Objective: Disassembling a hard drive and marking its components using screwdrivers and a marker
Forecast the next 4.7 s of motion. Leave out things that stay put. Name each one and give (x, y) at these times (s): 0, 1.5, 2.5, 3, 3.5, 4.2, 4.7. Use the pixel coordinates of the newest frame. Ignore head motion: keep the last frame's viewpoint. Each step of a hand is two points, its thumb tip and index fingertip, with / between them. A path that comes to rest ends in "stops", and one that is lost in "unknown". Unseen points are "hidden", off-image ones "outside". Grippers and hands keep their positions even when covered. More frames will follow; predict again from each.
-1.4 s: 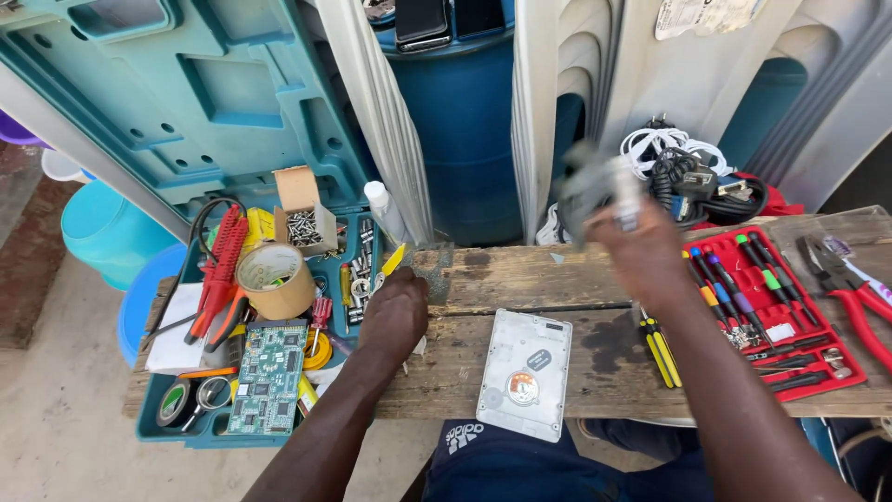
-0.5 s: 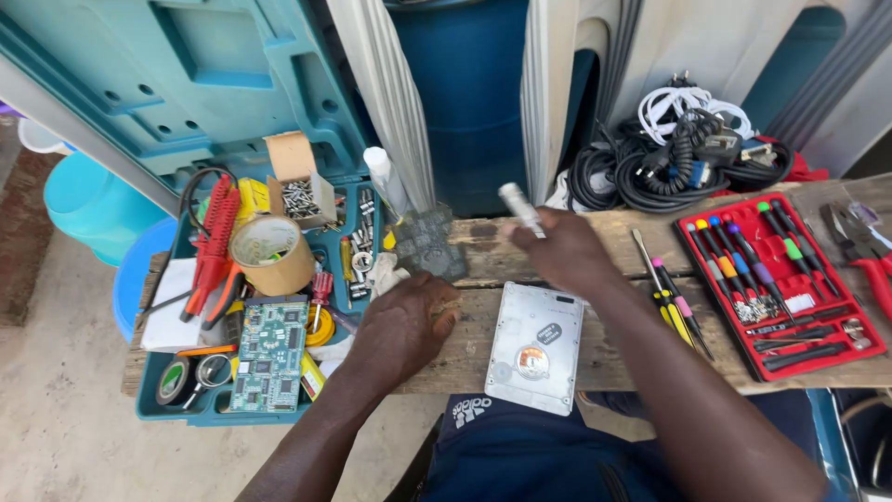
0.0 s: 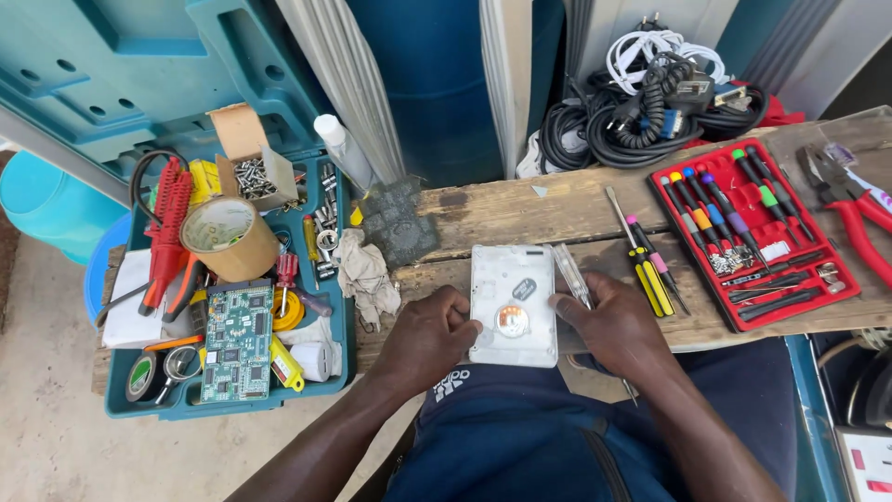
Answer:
silver hard drive: (513, 305) (516, 284) stops
clear-handled tester screwdriver: (580, 290) (549, 234) stops
left hand: (474, 326)/(468, 313) (462, 297)/(472, 279) stops
right hand: (554, 302)/(556, 290) (568, 276)/(570, 250) stops

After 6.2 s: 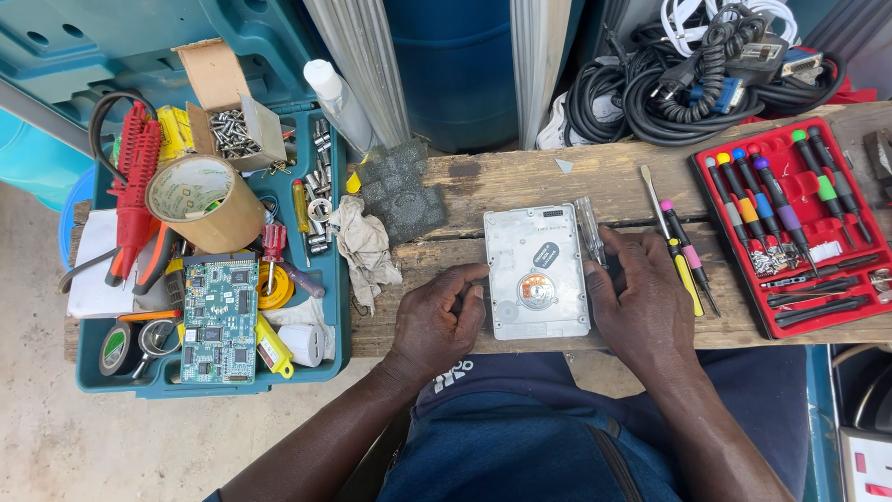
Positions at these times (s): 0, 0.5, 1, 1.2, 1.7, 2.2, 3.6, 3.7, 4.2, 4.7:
silver hard drive: (535, 272) (535, 272) (535, 272) (535, 272) (531, 273) (533, 292) (535, 305) (535, 305) (540, 299) (541, 299)
left hand: (473, 284)/(485, 266) (474, 283)/(488, 263) (473, 283)/(485, 265) (472, 284)/(486, 265) (472, 283)/(478, 257) (465, 279)/(480, 257) (495, 290)/(489, 271) stops
right hand: (593, 265)/(602, 232) (574, 280)/(556, 263) (573, 286)/(544, 265) (598, 271)/(586, 261) (577, 283)/(578, 257) (555, 249)/(539, 252) (542, 245)/(536, 237) (542, 244)/(537, 236) (632, 258)/(625, 240) (650, 266)/(641, 249)

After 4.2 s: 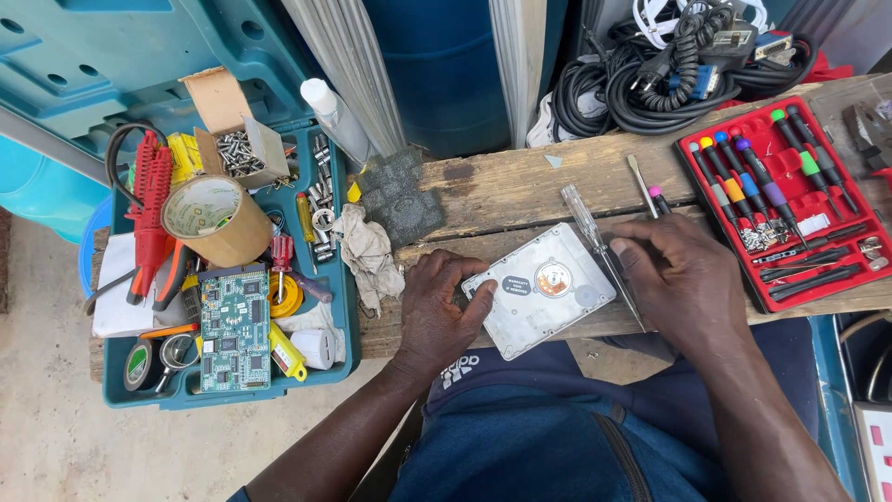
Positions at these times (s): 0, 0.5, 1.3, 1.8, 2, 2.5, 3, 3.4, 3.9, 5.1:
pink and black precision screwdriver: (661, 204) (661, 204) (661, 204) (661, 204) (661, 204) (661, 204) (661, 204) (692, 241) (736, 249) (595, 324)
right hand: (620, 243)/(612, 226) (638, 250)/(629, 234) (699, 231)/(685, 212) (661, 250)/(660, 235) (633, 260)/(633, 245) (626, 275)/(617, 259) (708, 254)/(703, 240) (697, 262)/(684, 233) (696, 277)/(694, 248) (588, 337)/(577, 315)

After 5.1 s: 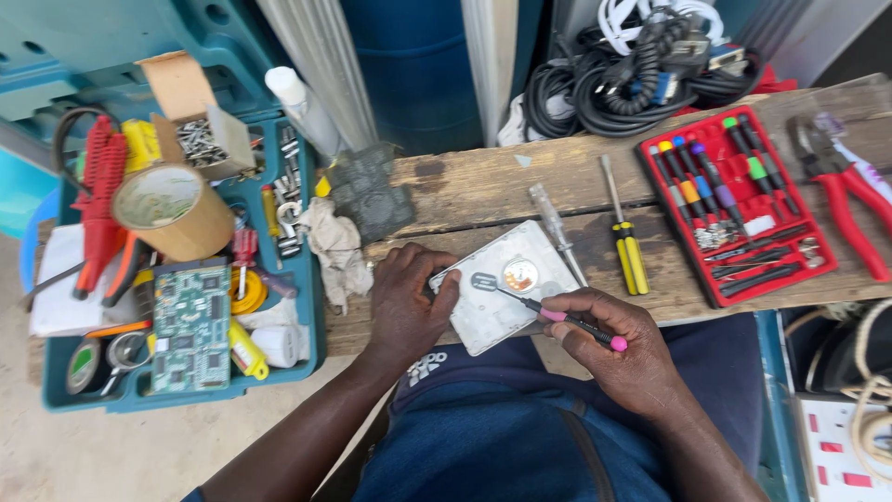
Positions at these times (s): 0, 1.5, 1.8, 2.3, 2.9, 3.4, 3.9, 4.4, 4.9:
pink and black precision screwdriver: (557, 315) (644, 248) stops
purple and black precision screwdriver: (723, 195) (730, 186) (690, 217) (561, 309) (546, 318) stops
left hand: (455, 274)/(454, 264) (449, 272)/(454, 264) (437, 264)/(452, 262) (425, 258)/(451, 260) (457, 284)/(468, 271) stops
right hand: (553, 330)/(543, 309) (741, 197)/(738, 180) (680, 245)/(700, 198) (561, 323)/(554, 303) (543, 331)/(537, 313) (542, 328)/(537, 312) stops

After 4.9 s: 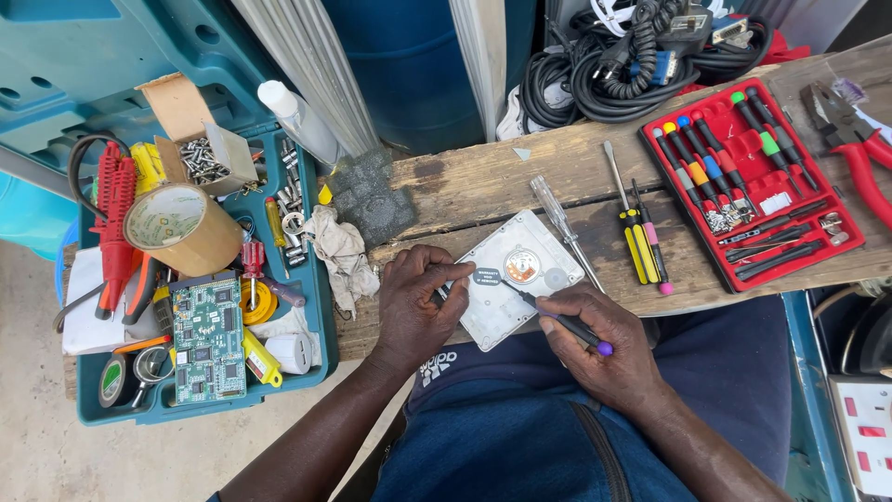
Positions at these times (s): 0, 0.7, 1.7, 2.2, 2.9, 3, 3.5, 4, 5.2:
purple and black precision screwdriver: (548, 311) (553, 306) (553, 302) (558, 304) (600, 271) (600, 272) (592, 260) (589, 242) (592, 239)
right hand: (543, 319)/(538, 305) (550, 312)/(545, 299) (547, 307)/(543, 290) (551, 311)/(550, 294) (597, 264)/(589, 256) (593, 266)/(587, 260) (586, 259)/(583, 253) (574, 236)/(579, 237) (593, 222)/(581, 236)

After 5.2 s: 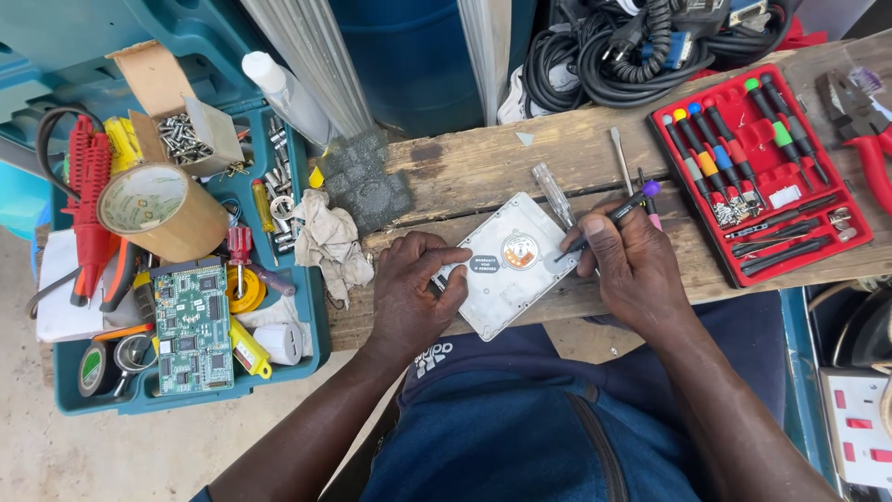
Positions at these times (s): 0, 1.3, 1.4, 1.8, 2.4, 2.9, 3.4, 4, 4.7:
left hand: (459, 266)/(468, 253) (461, 264)/(466, 253) (460, 265)/(467, 254) (461, 265)/(466, 256) (461, 270)/(472, 265) stops
right hand: (595, 214)/(582, 228) (593, 222)/(581, 234) (592, 223)/(580, 235) (600, 215)/(581, 229) (592, 219)/(577, 227) (592, 222)/(578, 230) (586, 223)/(576, 233) (583, 217)/(569, 231) (577, 229)/(571, 241)

